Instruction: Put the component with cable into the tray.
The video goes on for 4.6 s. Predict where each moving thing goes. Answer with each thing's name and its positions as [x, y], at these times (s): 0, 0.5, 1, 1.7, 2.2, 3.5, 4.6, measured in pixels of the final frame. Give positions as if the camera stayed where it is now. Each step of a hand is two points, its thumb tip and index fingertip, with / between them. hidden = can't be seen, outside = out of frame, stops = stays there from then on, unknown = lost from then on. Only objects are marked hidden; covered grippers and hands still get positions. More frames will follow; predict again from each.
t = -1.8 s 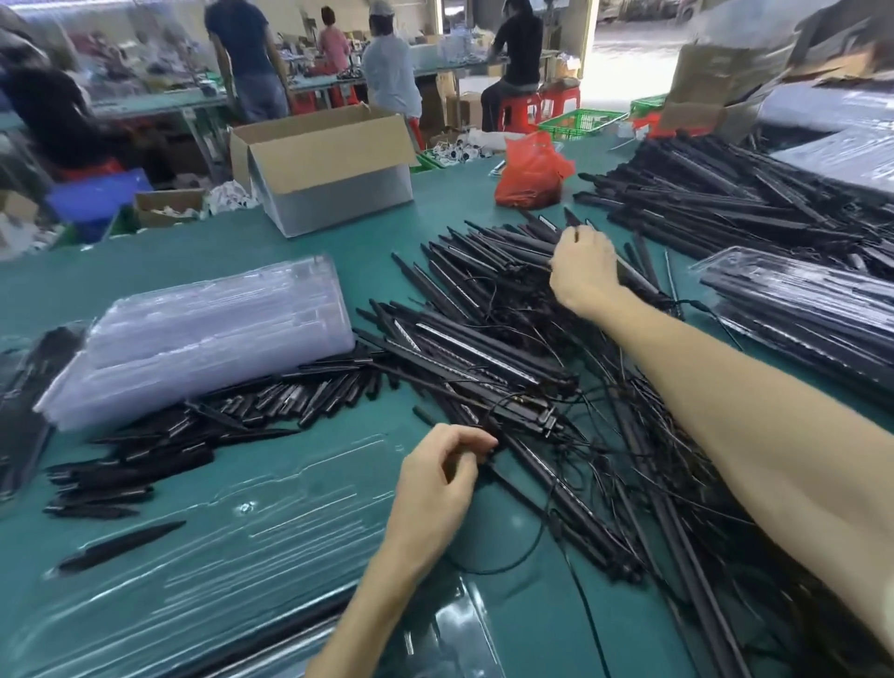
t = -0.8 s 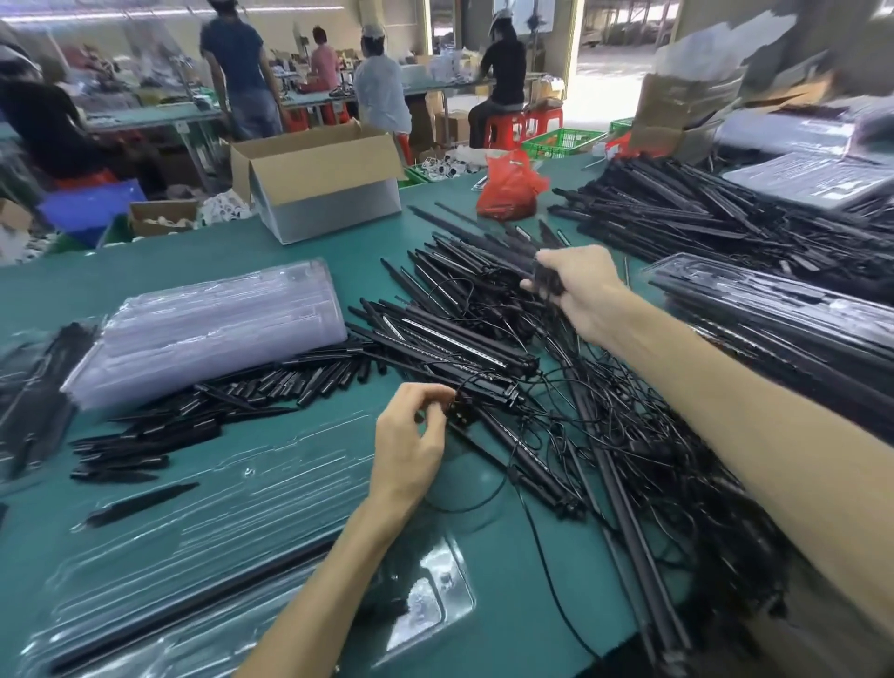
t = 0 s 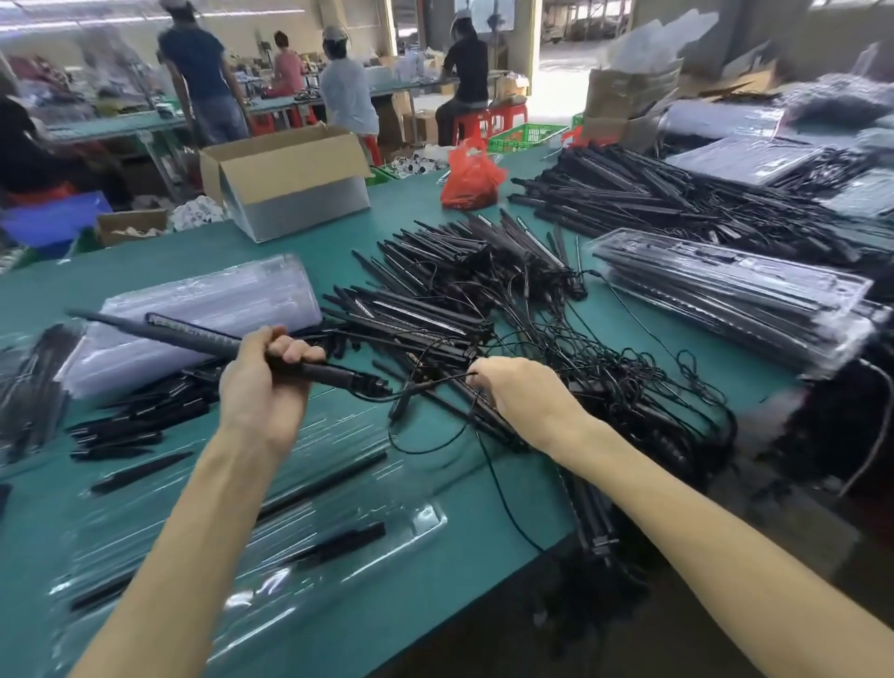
black light bar assembly with cable: [237, 350] [385, 303] [417, 334] [410, 387] [415, 379] [424, 342] [443, 383]
tangled bunch of black cables: [615, 391] [615, 391] [615, 391] [596, 388] [595, 386] [605, 400] [602, 388]
left hand: [285, 331]/[278, 335] [430, 342]/[429, 351] [440, 361]/[441, 384] [432, 410]/[435, 425] [441, 401]/[434, 416] [445, 368]/[445, 377] [563, 357]/[555, 365]
right hand: [484, 375]/[477, 380] [455, 370]/[431, 362] [439, 375]/[463, 355] [577, 371]/[590, 373] [630, 348]/[620, 351] [563, 356]/[561, 352] [604, 368]/[598, 342]

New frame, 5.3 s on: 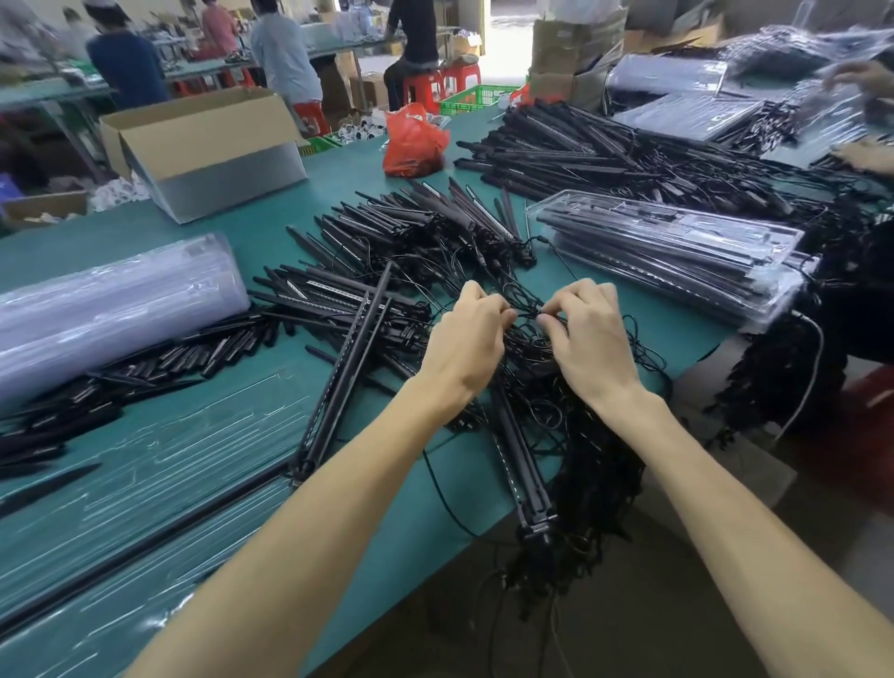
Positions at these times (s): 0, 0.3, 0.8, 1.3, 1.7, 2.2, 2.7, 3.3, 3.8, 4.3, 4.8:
black light bar assembly with cable: [344, 380] [344, 380] [344, 380] [310, 414] [330, 384] [341, 361] [341, 361] [341, 361] [331, 400] [335, 371] [335, 371]
tangled bunch of black cables: [545, 356] [549, 361] [553, 365] [544, 372] [544, 372] [544, 372] [543, 363] [543, 360] [543, 355] [532, 352] [527, 347]
left hand: [512, 307]/[497, 320] [535, 300]/[517, 320] [445, 284]/[451, 301] [311, 334]/[317, 341] [412, 364]/[415, 363] [489, 340]/[484, 366] [476, 344]/[483, 370] [443, 279]/[462, 293] [377, 308]/[396, 322] [470, 329]/[464, 315] [481, 296]/[476, 306]
right hand: [543, 315]/[549, 318] [541, 316]/[532, 317] [539, 341]/[534, 329] [370, 300]/[348, 301] [372, 418]/[356, 405] [419, 424]/[385, 402] [539, 358]/[562, 336] [578, 285]/[575, 280] [546, 325]/[564, 317] [500, 346]/[545, 318] [530, 331]/[548, 305]

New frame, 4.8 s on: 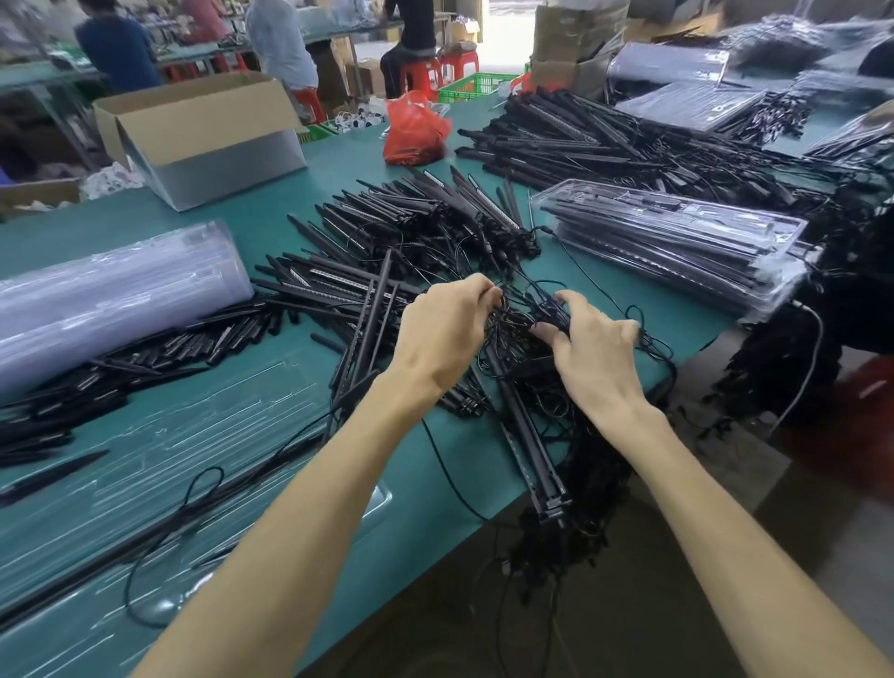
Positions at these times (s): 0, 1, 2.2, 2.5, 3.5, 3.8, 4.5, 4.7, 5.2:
tangled bunch of black cables: [538, 335] [552, 338] [536, 354] [539, 357] [544, 363] [541, 357] [563, 357] [563, 353] [540, 358]
left hand: [493, 284]/[487, 294] [504, 291]/[491, 305] [500, 346]/[491, 357] [498, 360]/[488, 367] [503, 339]/[490, 355] [478, 336]/[476, 354] [495, 373]/[484, 387] [453, 304]/[465, 328] [281, 292]/[300, 315]
right hand: [540, 319]/[558, 293] [546, 327]/[558, 322] [516, 342]/[516, 334] [543, 284]/[539, 299] [507, 350]/[509, 343] [523, 326]/[522, 323] [502, 384]/[510, 343] [516, 378]/[521, 329] [487, 318]/[480, 325]

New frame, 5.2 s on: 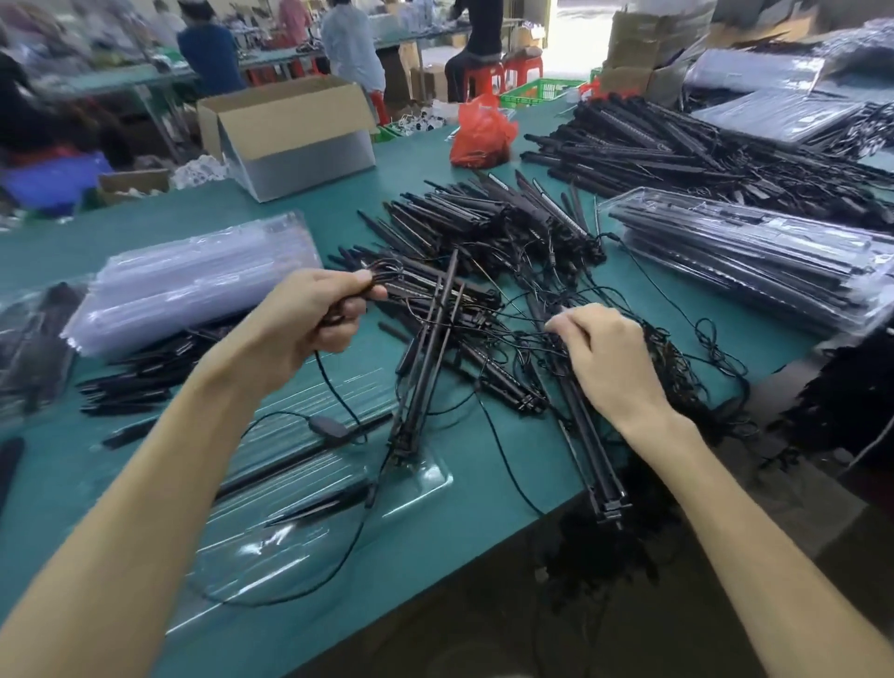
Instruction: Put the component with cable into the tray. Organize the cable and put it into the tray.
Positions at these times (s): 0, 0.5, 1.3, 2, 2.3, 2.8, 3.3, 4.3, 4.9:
black light bar assembly with cable: [427, 361] [397, 344] [172, 348] [235, 410] [218, 417] [181, 421] [187, 437] [299, 442] [272, 468]
tangled bunch of black cables: [622, 356] [479, 387] stops
left hand: [371, 277]/[385, 300] [422, 401]/[385, 392] [212, 354]/[213, 358] [263, 430]/[256, 440] [231, 456]/[217, 463] [204, 440]/[196, 456] [196, 458]/[209, 462] [267, 441]/[276, 448] [221, 373]/[230, 390]
right hand: [559, 317]/[549, 324] [445, 393]/[412, 349] [398, 380]/[407, 327] [451, 348]/[444, 316] [457, 340]/[452, 305] [310, 473]/[303, 449] [309, 461]/[303, 457] [317, 413]/[322, 399] [309, 434]/[314, 415]

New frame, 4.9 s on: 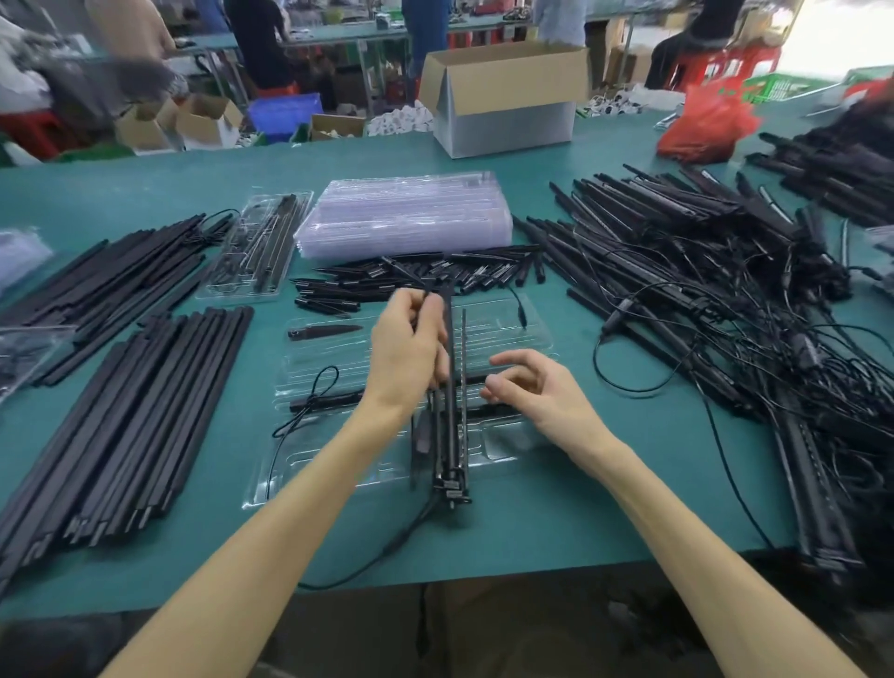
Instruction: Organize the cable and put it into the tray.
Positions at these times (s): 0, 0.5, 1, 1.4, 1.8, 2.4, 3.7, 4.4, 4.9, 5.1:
black light bar assembly with cable: [447, 398] [447, 403] [462, 398] [484, 393] [485, 400] [493, 394] [509, 378] [515, 370] [532, 359] [531, 357]
left hand: [436, 300]/[438, 317] [315, 320]/[300, 300] [475, 359]/[449, 360] [486, 353]/[506, 362] [459, 346]/[483, 337] [448, 250]/[448, 267] [323, 350]/[302, 350] [245, 363]/[237, 337] [245, 415]/[244, 397] [208, 431]/[225, 405]
right hand: [488, 380]/[491, 365] [491, 385]/[492, 369] [493, 376]/[488, 369] [491, 371]/[480, 361] [497, 385]/[486, 365] [496, 385]/[487, 367] [516, 366]/[512, 359] [524, 361]/[520, 357] [535, 355]/[533, 354] [534, 352]/[533, 355]

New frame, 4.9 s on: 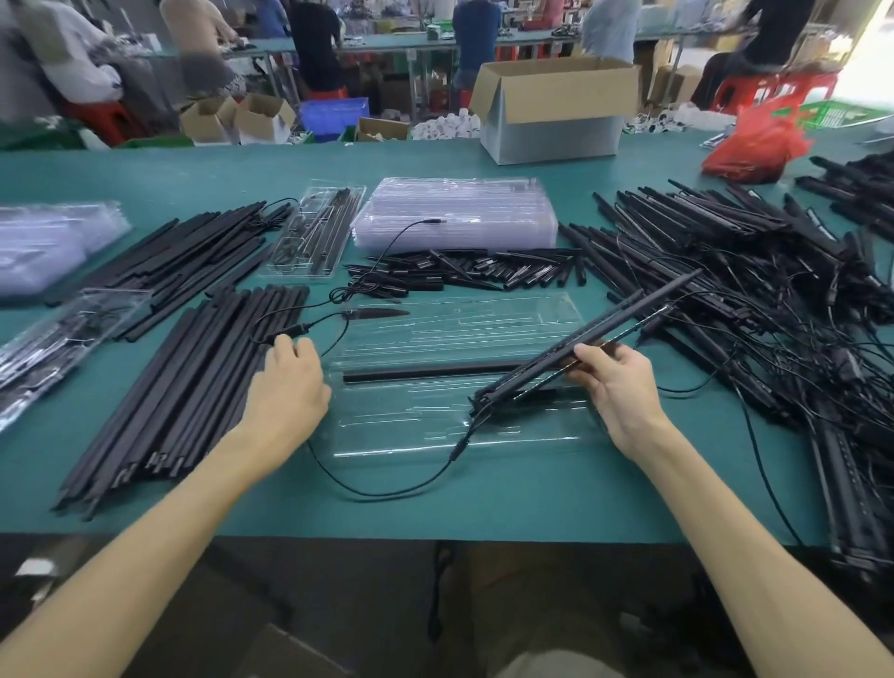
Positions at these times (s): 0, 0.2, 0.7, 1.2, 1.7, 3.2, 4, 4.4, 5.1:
black light bar assembly with cable: [576, 350] [575, 347] [562, 322] [539, 346] [516, 356] [496, 317] [479, 318] [482, 304] [473, 378]
left hand: [304, 380]/[304, 364] [271, 391]/[286, 369] [464, 370]/[460, 356] [421, 379]/[428, 382] [426, 367]/[412, 380] [379, 336]/[403, 336] [338, 333]/[363, 324] [350, 332]/[369, 322] [365, 373]/[383, 361]
right hand: [576, 348]/[574, 348] [575, 346]/[575, 348] [547, 331]/[548, 333] [528, 352]/[528, 357] [506, 358]/[509, 370] [407, 384]/[399, 397] [469, 407]/[449, 401] [433, 396]/[431, 378] [478, 455]/[448, 438]

